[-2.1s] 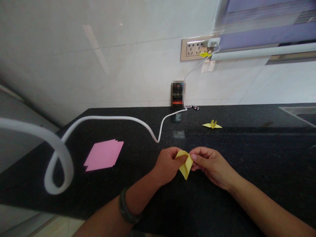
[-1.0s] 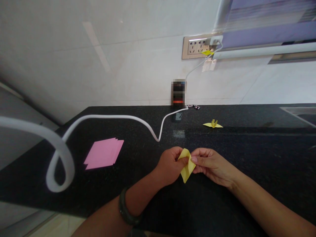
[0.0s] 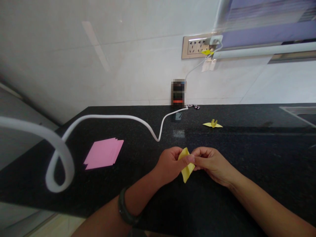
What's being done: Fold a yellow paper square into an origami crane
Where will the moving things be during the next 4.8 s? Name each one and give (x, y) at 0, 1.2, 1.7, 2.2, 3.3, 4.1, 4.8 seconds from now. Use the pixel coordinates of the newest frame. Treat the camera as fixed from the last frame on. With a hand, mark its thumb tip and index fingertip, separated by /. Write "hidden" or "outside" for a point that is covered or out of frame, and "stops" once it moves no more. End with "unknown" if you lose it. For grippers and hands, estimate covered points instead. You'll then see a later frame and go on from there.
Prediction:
left hand: (191, 156)/(189, 160) (189, 157)/(189, 151) (191, 160)/(185, 156) (190, 158)/(186, 154) (190, 162)/(191, 159) (190, 161)/(192, 160) (190, 158)/(188, 157)
right hand: (191, 159)/(192, 160) (194, 155)/(193, 153) (192, 159)/(192, 158) (192, 158)/(191, 161) stops

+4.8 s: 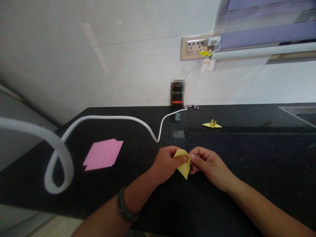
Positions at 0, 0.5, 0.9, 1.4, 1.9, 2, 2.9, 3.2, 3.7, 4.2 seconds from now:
left hand: (190, 158)/(188, 157) (188, 157)/(186, 155) (190, 160)/(186, 157) (190, 164)/(190, 159) (188, 162)/(190, 159) (187, 163)/(191, 159) (189, 156)/(190, 155) stops

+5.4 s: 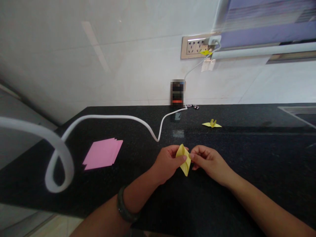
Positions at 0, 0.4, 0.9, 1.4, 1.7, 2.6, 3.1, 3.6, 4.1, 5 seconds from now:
left hand: (190, 158)/(190, 151) (190, 160)/(189, 154) (191, 165)/(189, 163) (192, 166)/(190, 169) (191, 167)/(190, 169) (192, 161)/(194, 156) (193, 162)/(193, 156) (193, 162)/(192, 155) (192, 164)/(193, 159) (190, 160)/(186, 149)

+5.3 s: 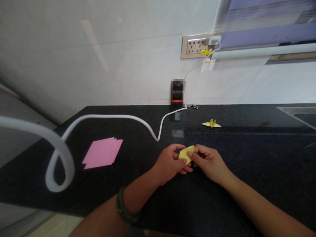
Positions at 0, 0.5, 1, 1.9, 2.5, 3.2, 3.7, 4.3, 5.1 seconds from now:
partly folded yellow paper: (186, 155) (186, 155) (185, 155) (184, 152) (185, 155) (185, 163) (187, 162) (189, 163) (190, 164)
left hand: (190, 160)/(186, 149) (189, 161)/(186, 150) (189, 162)/(187, 151) (188, 154)/(186, 151) (188, 156)/(189, 150) (187, 162)/(193, 159) (179, 152)/(186, 152) (190, 155)/(193, 155) (190, 157)/(190, 157)
right hand: (189, 154)/(190, 160) (195, 149)/(192, 151) (189, 154)/(191, 156) (191, 154)/(191, 152) (193, 154)/(192, 158) (193, 156)/(192, 162) (196, 156)/(193, 159) (196, 158)/(193, 157) (196, 157)/(191, 158)

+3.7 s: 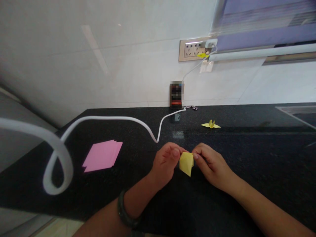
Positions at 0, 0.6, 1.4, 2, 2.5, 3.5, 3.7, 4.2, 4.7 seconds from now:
partly folded yellow paper: (186, 163) (189, 164) (189, 165) (189, 167) (189, 168) (189, 160) (189, 157) (188, 151) (185, 155)
left hand: (178, 152)/(186, 152) (190, 156)/(193, 156) (190, 158)/(190, 158) (190, 158)/(189, 159) (187, 157)/(187, 162) (187, 155)/(188, 159) (186, 154)/(187, 158) (189, 158)/(186, 143) (187, 154)/(184, 150)
right hand: (195, 157)/(193, 160) (195, 159)/(193, 158) (195, 158)/(191, 159) (195, 158)/(191, 161) (193, 161)/(189, 164) (193, 152)/(193, 157) (194, 151)/(194, 156) (195, 149)/(198, 156) (187, 161)/(189, 151)

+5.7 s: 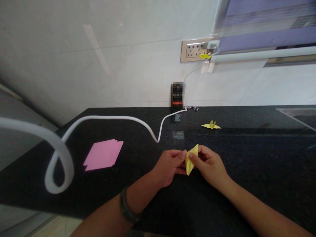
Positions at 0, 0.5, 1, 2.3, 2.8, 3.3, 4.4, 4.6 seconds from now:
partly folded yellow paper: (192, 159) (189, 160) (187, 162) (187, 164) (189, 166) (188, 166) (192, 154) (191, 152)
left hand: (187, 152)/(193, 158) (188, 155)/(190, 158) (188, 154)/(190, 157) (188, 156)/(189, 162) (188, 156)/(189, 163) (188, 157)/(188, 165) (189, 154)/(190, 158) (187, 153)/(187, 158)
right hand: (189, 155)/(191, 157) (193, 153)/(192, 155) (192, 154)/(191, 156) (195, 151)/(192, 155) (196, 151)/(194, 157) (189, 155)/(189, 159) (200, 145)/(195, 149) (199, 146)/(194, 148)

